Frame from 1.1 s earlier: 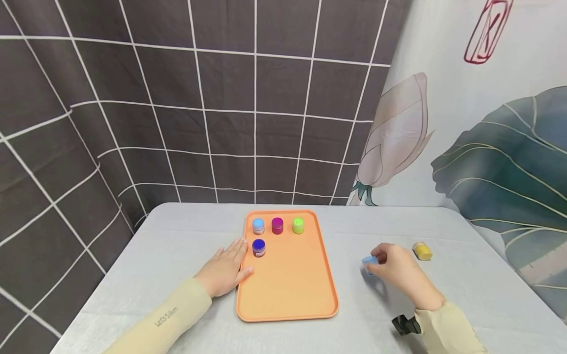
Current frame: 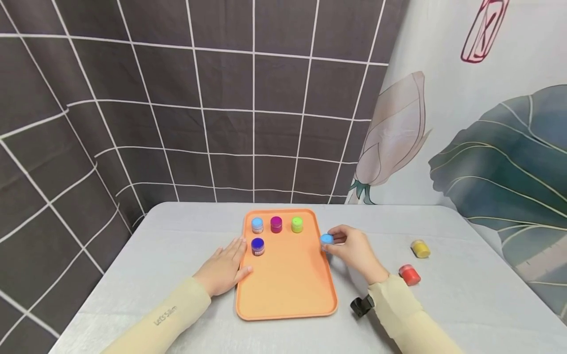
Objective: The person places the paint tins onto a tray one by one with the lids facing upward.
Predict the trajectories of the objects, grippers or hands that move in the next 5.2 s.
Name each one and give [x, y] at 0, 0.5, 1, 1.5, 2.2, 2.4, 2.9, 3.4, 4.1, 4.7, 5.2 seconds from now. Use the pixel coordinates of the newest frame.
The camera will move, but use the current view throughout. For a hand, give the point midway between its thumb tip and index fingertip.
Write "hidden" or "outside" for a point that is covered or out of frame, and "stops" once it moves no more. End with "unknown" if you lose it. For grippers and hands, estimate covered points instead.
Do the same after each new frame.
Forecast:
light blue paint tin: [327, 242] [307, 237] [293, 237] [282, 239] stops
right hand: [330, 241] [310, 236] [296, 238] [284, 240] [279, 242] [279, 242] [283, 243] [295, 241] [346, 246] [383, 253] [407, 262]

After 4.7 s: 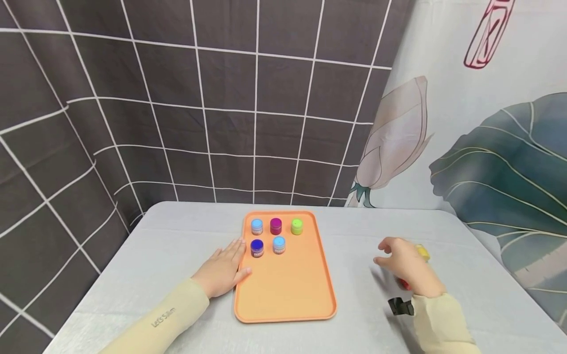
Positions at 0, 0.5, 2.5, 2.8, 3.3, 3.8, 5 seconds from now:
red paint tin: [404, 283] [404, 283] [366, 251] [356, 248] [340, 241] [323, 236] [302, 243]
right hand: [383, 257] [407, 266] [370, 253] [361, 248] [344, 241] [327, 236] [307, 243]

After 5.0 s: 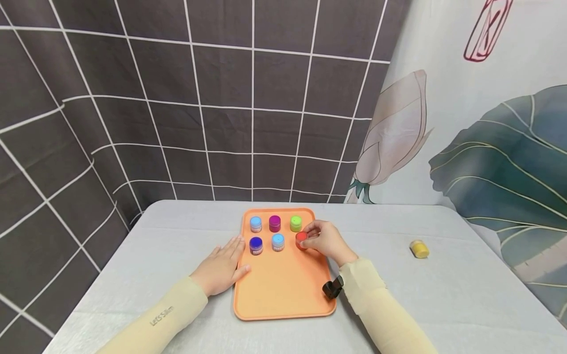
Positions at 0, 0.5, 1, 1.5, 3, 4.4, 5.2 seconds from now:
yellow paint tin: [419, 249] [419, 249] [419, 249] [419, 249] hidden [404, 243] [362, 239]
right hand: [306, 241] [307, 241] [317, 237] [350, 234] [427, 240] [409, 239] [368, 235]

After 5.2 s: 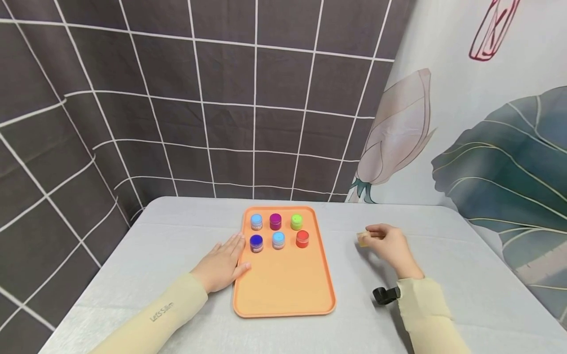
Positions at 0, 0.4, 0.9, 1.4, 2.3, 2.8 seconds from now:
yellow paint tin: [363, 239] [345, 239] [319, 244] [294, 252] [283, 267] [284, 268]
right hand: [369, 235] [350, 236] [323, 241] [296, 251] [284, 267] [284, 271]

